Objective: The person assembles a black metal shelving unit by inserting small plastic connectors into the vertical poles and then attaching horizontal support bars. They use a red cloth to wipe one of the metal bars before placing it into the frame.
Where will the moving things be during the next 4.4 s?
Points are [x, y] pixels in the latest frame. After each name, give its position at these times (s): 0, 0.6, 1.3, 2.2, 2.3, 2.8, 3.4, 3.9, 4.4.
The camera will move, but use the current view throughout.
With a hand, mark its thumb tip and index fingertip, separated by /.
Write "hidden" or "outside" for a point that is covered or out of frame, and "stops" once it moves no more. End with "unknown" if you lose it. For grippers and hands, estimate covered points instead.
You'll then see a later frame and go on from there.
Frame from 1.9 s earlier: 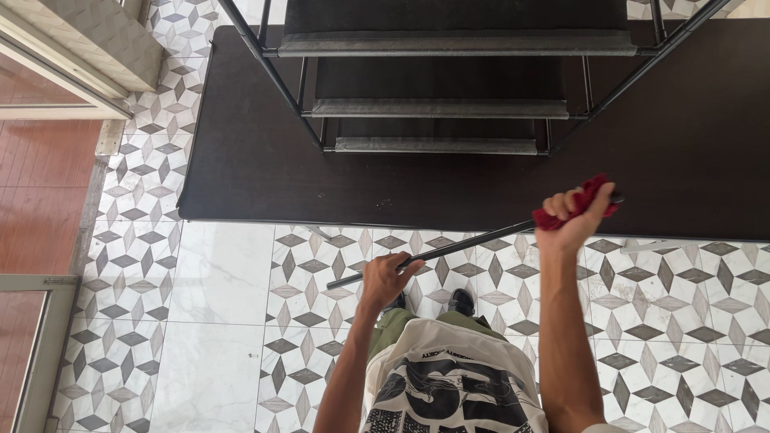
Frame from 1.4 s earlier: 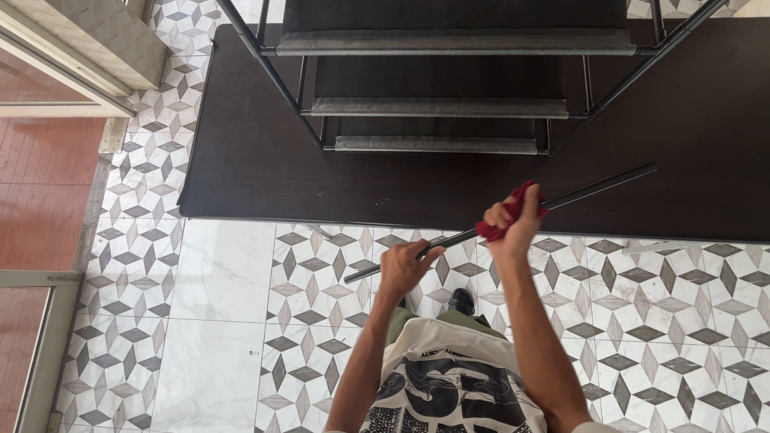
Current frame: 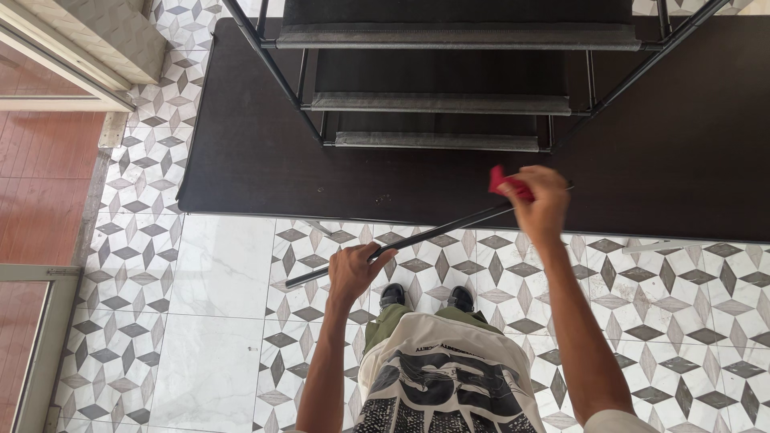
black metal bars: [430, 235] [418, 232] [434, 229] [435, 230] [445, 230] [430, 235] [445, 236] [464, 236] [426, 237]
red cloth: [511, 186] [466, 217] [461, 222] [492, 214] [478, 219] [519, 210] [486, 222] [491, 226] [532, 216]
left hand: [395, 252]/[378, 257] [398, 243]/[376, 247] [412, 241]/[391, 238] [419, 241]/[398, 237] [431, 240]/[410, 236] [408, 249]/[387, 248] [420, 250]/[399, 248] [431, 249]/[418, 249] [389, 248]/[383, 242]
right hand: [502, 187]/[514, 179] [466, 231]/[467, 210] [465, 232]/[465, 213] [485, 225]/[476, 206] [469, 230]/[464, 213] [503, 218]/[509, 205] [472, 229]/[487, 223] [473, 232]/[483, 228] [514, 220]/[528, 218]

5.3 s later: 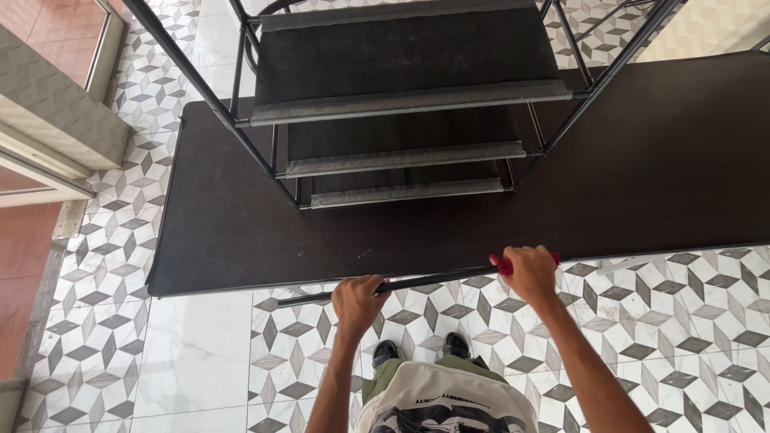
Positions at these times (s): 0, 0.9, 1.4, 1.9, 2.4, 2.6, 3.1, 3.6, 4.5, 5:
black metal bars: [419, 281] [413, 269] [446, 269] [416, 275] [475, 264] [450, 265] [413, 273] [449, 278] [454, 278] [416, 280]
red cloth: [511, 262] [511, 248] [459, 263] [514, 256] [437, 262] [466, 258] [501, 262] [434, 279] [460, 275] [500, 262]
left hand: [390, 288]/[383, 284] [379, 273]/[373, 269] [417, 277]/[412, 268] [380, 279]/[373, 277] [429, 266]/[423, 263] [410, 266]/[405, 258] [380, 262]/[362, 276] [408, 276]/[395, 285] [411, 275]/[397, 285] [376, 275]/[361, 288]
right hand: [492, 266]/[507, 267] [500, 253]/[517, 250] [463, 275]/[473, 266] [505, 257]/[523, 260] [443, 273]/[450, 263] [470, 269]/[478, 258] [500, 271]/[510, 261] [439, 283]/[447, 278] [457, 277]/[471, 275] [497, 266]/[512, 261]

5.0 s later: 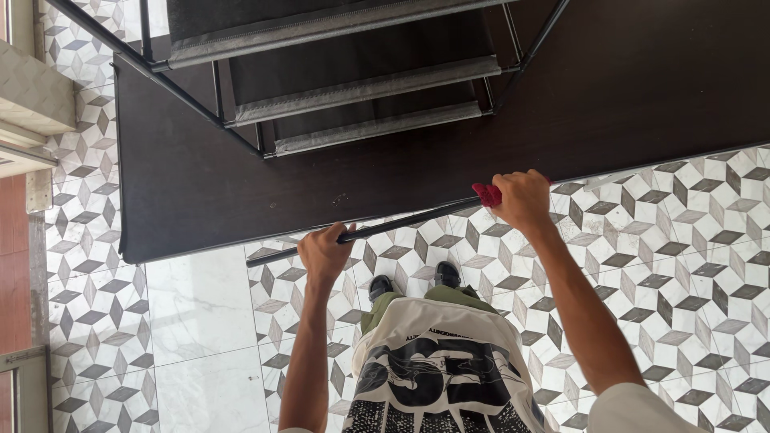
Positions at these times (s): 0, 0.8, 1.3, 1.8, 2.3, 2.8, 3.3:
black metal bars: [399, 224] [399, 228] [446, 221] [420, 226] [403, 231] [450, 230] [409, 231]
red cloth: [487, 195] [493, 195] [421, 227] [464, 211] [480, 204] [423, 235] [491, 202]
left hand: [356, 225]/[342, 240] [348, 233]/[338, 246] [401, 227]/[389, 236] [379, 227]/[370, 236] [364, 244]/[353, 245] [416, 248]/[395, 251] [380, 245]/[365, 248]
right hand: [484, 199]/[499, 193] [488, 200]/[504, 194] [425, 234]/[433, 223] [463, 214]/[474, 210] [476, 210]/[490, 205] [425, 241]/[435, 232] [483, 203]/[499, 201]

